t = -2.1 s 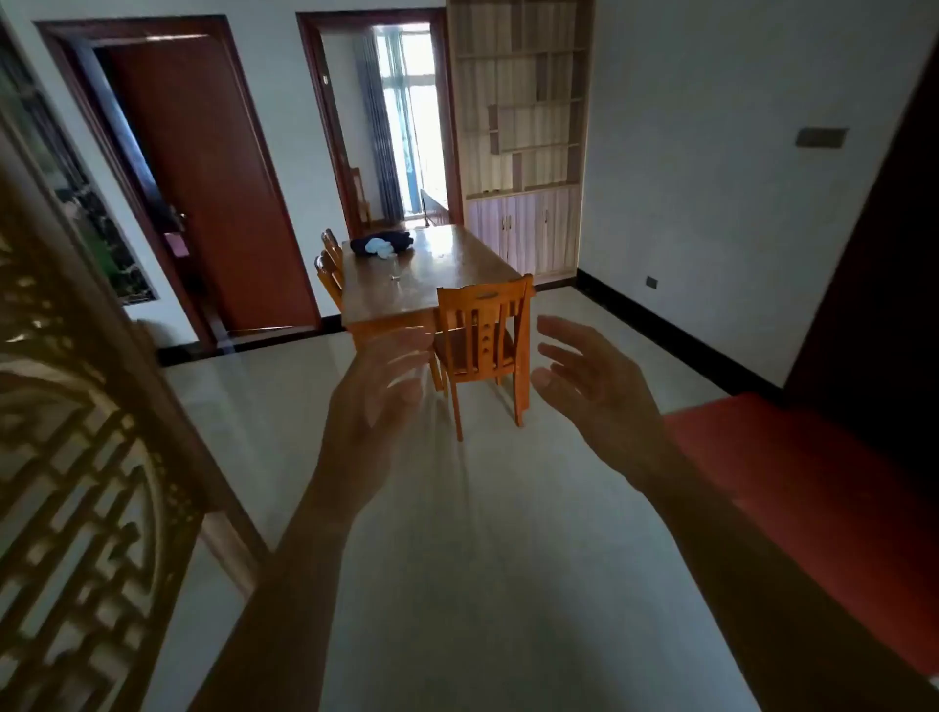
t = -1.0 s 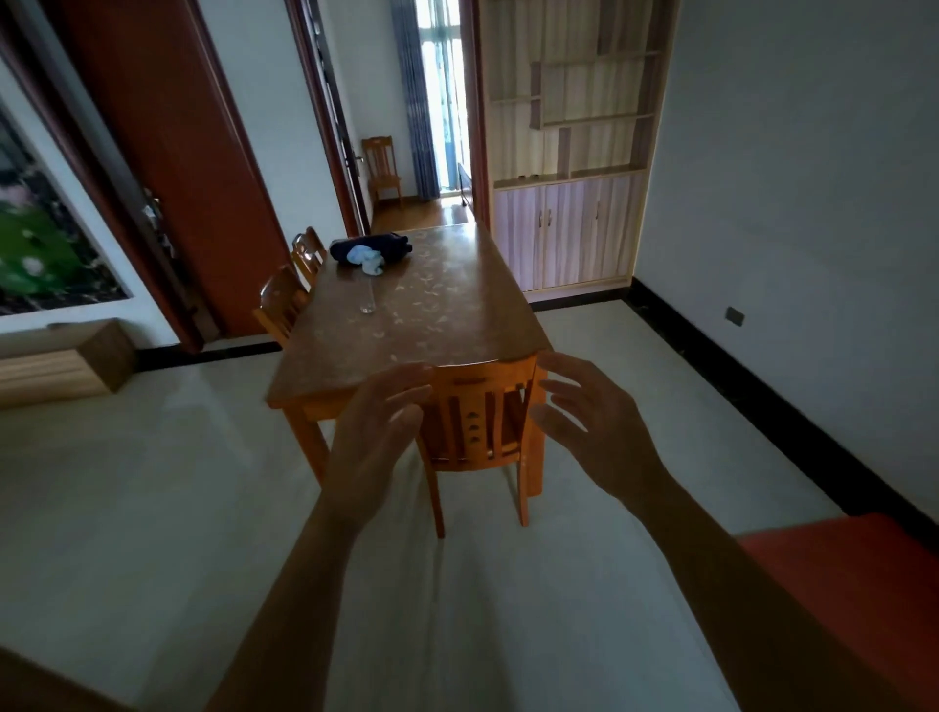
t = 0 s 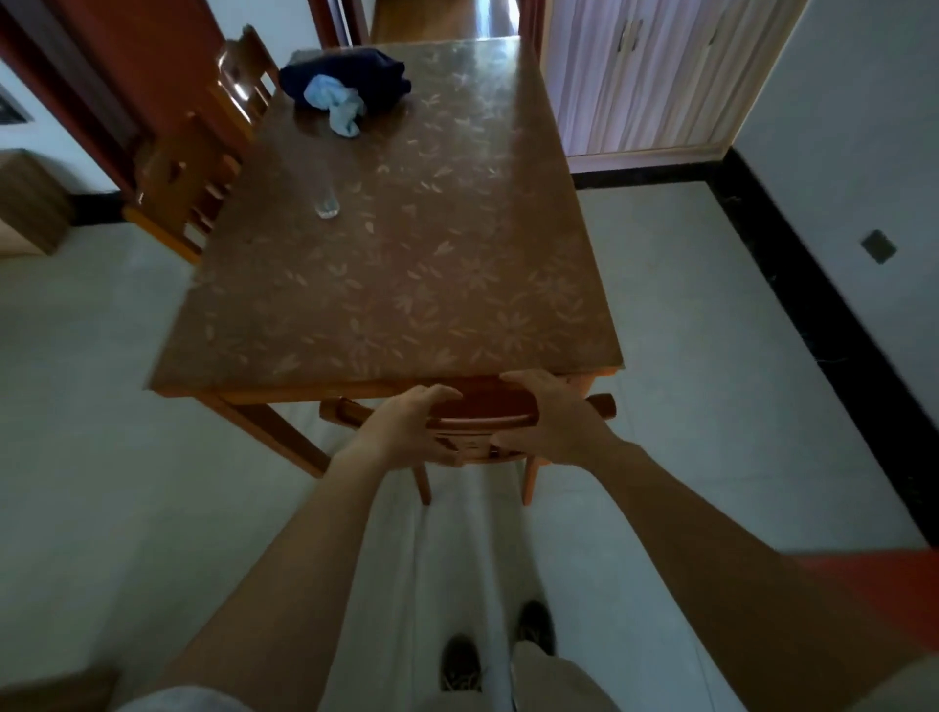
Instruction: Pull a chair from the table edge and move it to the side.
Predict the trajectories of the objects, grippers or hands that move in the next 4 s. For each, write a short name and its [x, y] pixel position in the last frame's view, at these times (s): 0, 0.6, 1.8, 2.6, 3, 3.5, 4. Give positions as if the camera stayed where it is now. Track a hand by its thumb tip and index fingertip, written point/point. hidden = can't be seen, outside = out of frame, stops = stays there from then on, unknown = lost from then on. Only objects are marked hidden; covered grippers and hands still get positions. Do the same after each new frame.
wooden dining chair: [472, 437] [477, 437] outside outside outside outside outside
left hand: [459, 460]/[459, 393] [439, 413]/[445, 409] outside outside unknown
right hand: [492, 439]/[504, 374] [500, 419]/[504, 413] outside unknown

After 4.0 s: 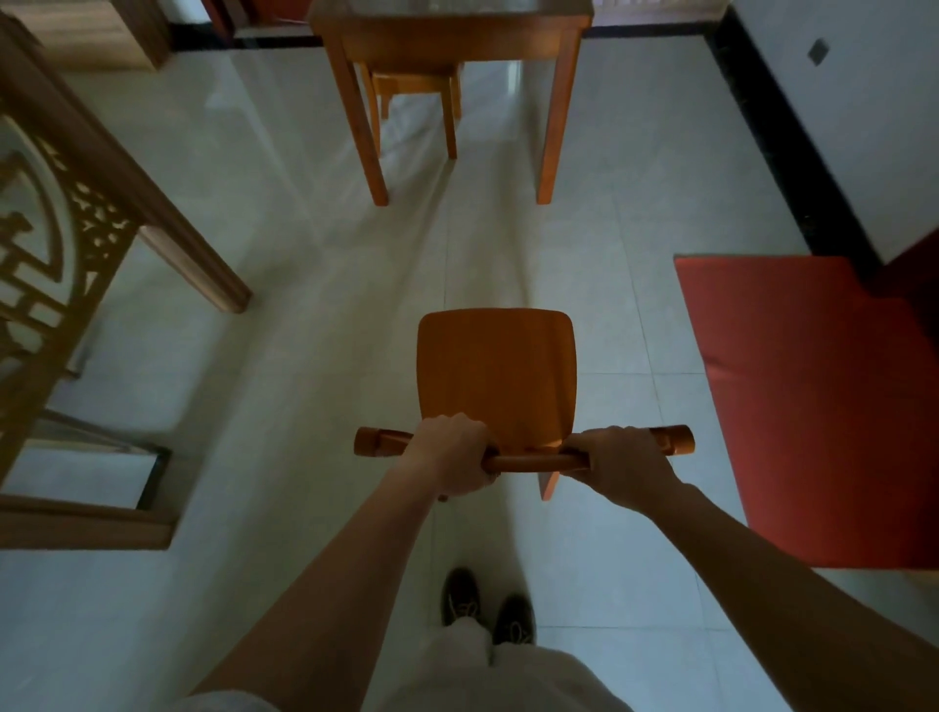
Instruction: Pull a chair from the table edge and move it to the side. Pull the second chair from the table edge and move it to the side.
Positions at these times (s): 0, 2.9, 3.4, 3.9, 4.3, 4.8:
wooden dining chair: [502, 411] hidden hidden hidden hidden [550, 457]
left hand: [498, 466]/[491, 465] outside outside outside outside outside
right hand: [554, 470]/[558, 450] outside outside outside outside outside

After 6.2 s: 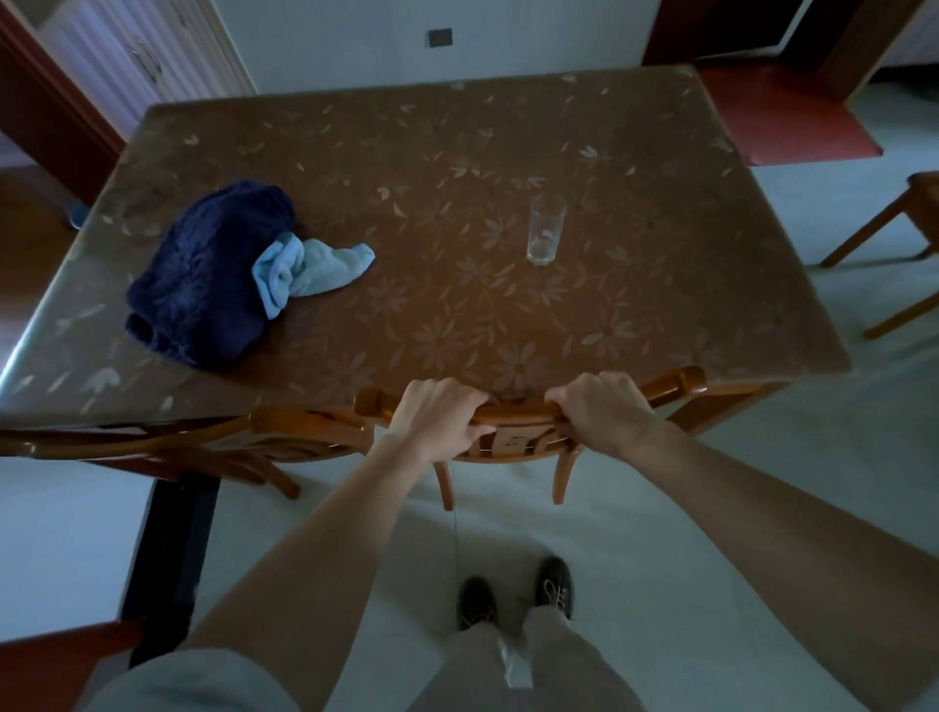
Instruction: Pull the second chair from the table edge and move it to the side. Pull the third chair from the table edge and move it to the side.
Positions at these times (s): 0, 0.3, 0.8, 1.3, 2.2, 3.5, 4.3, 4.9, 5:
wooden dining chair: [514, 433] [518, 480] [550, 608] [568, 677] [582, 673] stops
wooden dining chair: [220, 445] [220, 445] [220, 445] [220, 445] [220, 445] [220, 445] [220, 445] [208, 447] [186, 466]
left hand: [498, 418]/[493, 404] [517, 475]/[508, 433] outside outside outside outside [82, 488]/[117, 436] [68, 435]/[63, 428] [35, 429]/[24, 415]
right hand: [554, 405]/[551, 415] [574, 473]/[584, 481] outside outside outside outside [107, 478]/[154, 425] [130, 419]/[123, 425] [92, 413]/[76, 416]

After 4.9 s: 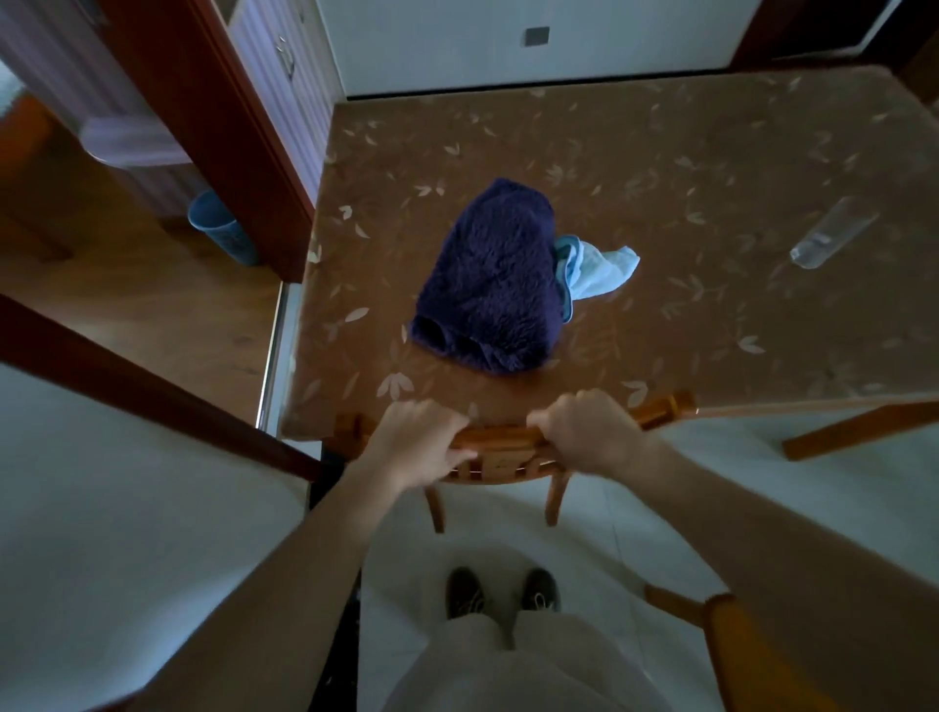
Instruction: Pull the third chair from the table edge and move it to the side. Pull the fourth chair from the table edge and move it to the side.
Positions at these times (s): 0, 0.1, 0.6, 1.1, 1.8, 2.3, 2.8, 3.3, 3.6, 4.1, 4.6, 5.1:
wooden dining chair: [756, 661] [756, 661] [756, 661] [756, 661] [756, 661] [756, 661] [756, 661] [756, 661] [756, 661] outside outside outside
wooden dining chair: [502, 455] [500, 473] [506, 592] outside outside outside outside stops
left hand: [483, 447]/[461, 440] [480, 441]/[454, 427] [475, 621]/[451, 551] outside outside outside unknown
right hand: [537, 431]/[546, 437] [534, 425]/[554, 429] [556, 597]/[581, 593] outside outside outside unknown

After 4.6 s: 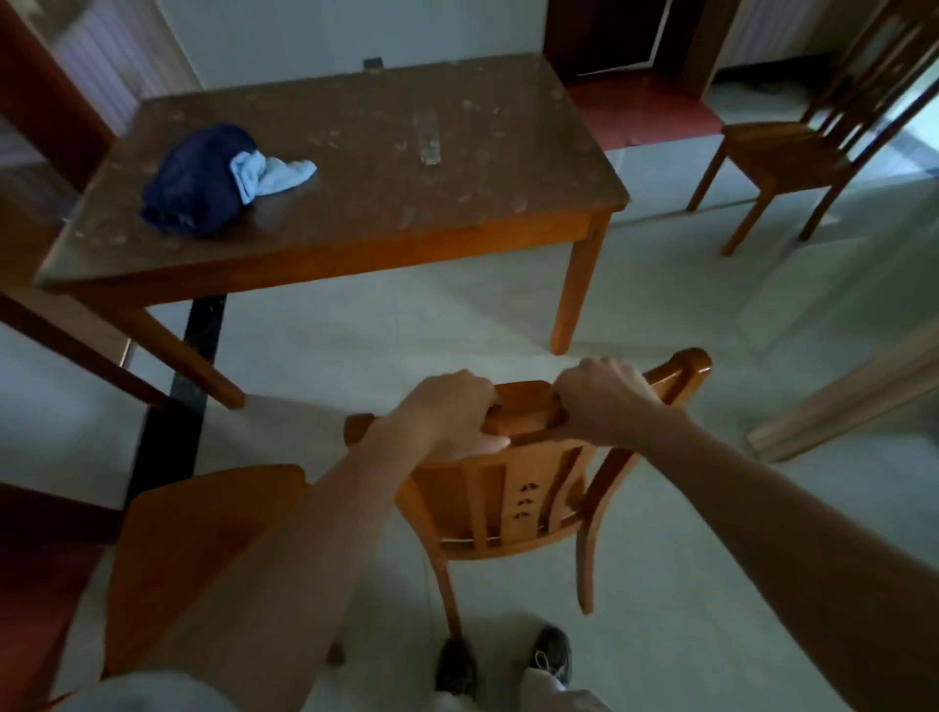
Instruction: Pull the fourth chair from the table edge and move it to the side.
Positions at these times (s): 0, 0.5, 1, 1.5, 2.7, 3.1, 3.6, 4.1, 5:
wooden dining chair: [511, 492] [588, 507] [662, 425] [697, 323] [754, 190] [758, 158] [752, 146] [831, 140] outside
left hand: [516, 434]/[494, 434] [673, 359]/[660, 349] [754, 251]/[751, 242] [802, 146]/[800, 137] [821, 38]/[823, 20] [831, 10]/[834, 3] [814, 19]/[819, 6] [904, 36]/[908, 28] outside
right hand: [538, 427]/[561, 410] [718, 371]/[756, 358] [803, 263]/[833, 255] [841, 156]/[859, 157] [845, 34]/[865, 28] [847, 12]/[860, 4] [823, 14]/[822, 12] [907, 15]/[911, 2] outside

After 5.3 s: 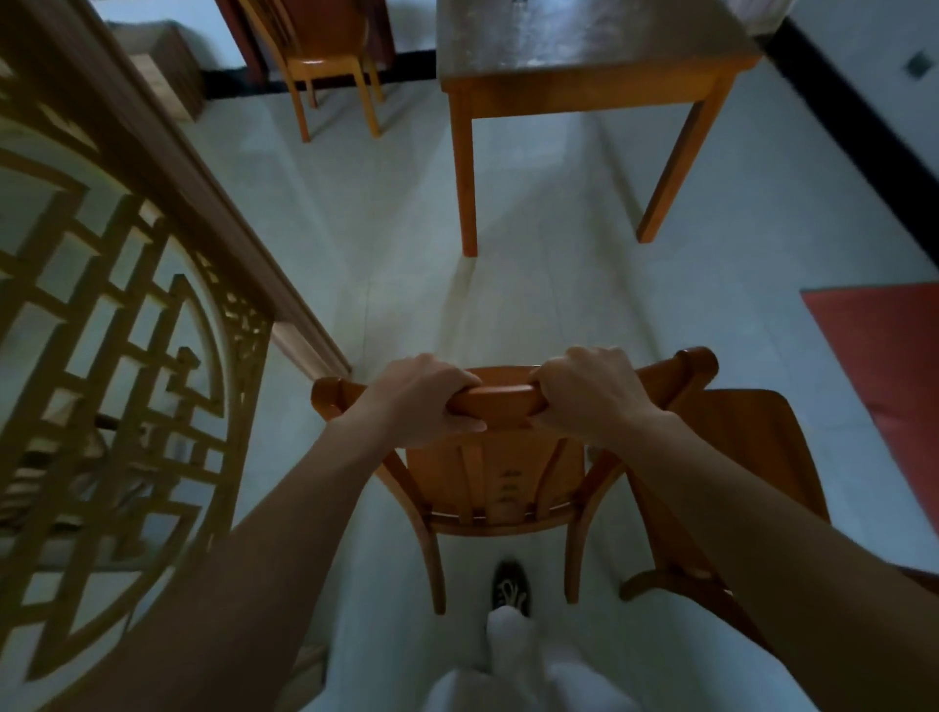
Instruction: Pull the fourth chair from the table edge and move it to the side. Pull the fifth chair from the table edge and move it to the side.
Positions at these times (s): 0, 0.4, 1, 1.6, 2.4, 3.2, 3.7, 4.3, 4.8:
wooden dining chair: [502, 473] [504, 492] [512, 521] [522, 520] [540, 511] [545, 504] stops
left hand: [486, 416]/[472, 410] [503, 622]/[511, 595] outside outside outside outside/[658, 701] outside/[365, 708] [61, 383]/[12, 274] [234, 70]/outside
right hand: [531, 406]/[541, 403] [538, 610]/[561, 626] outside outside outside outside outside/[598, 660] [143, 417]/[216, 292] [260, 63]/[308, 3]

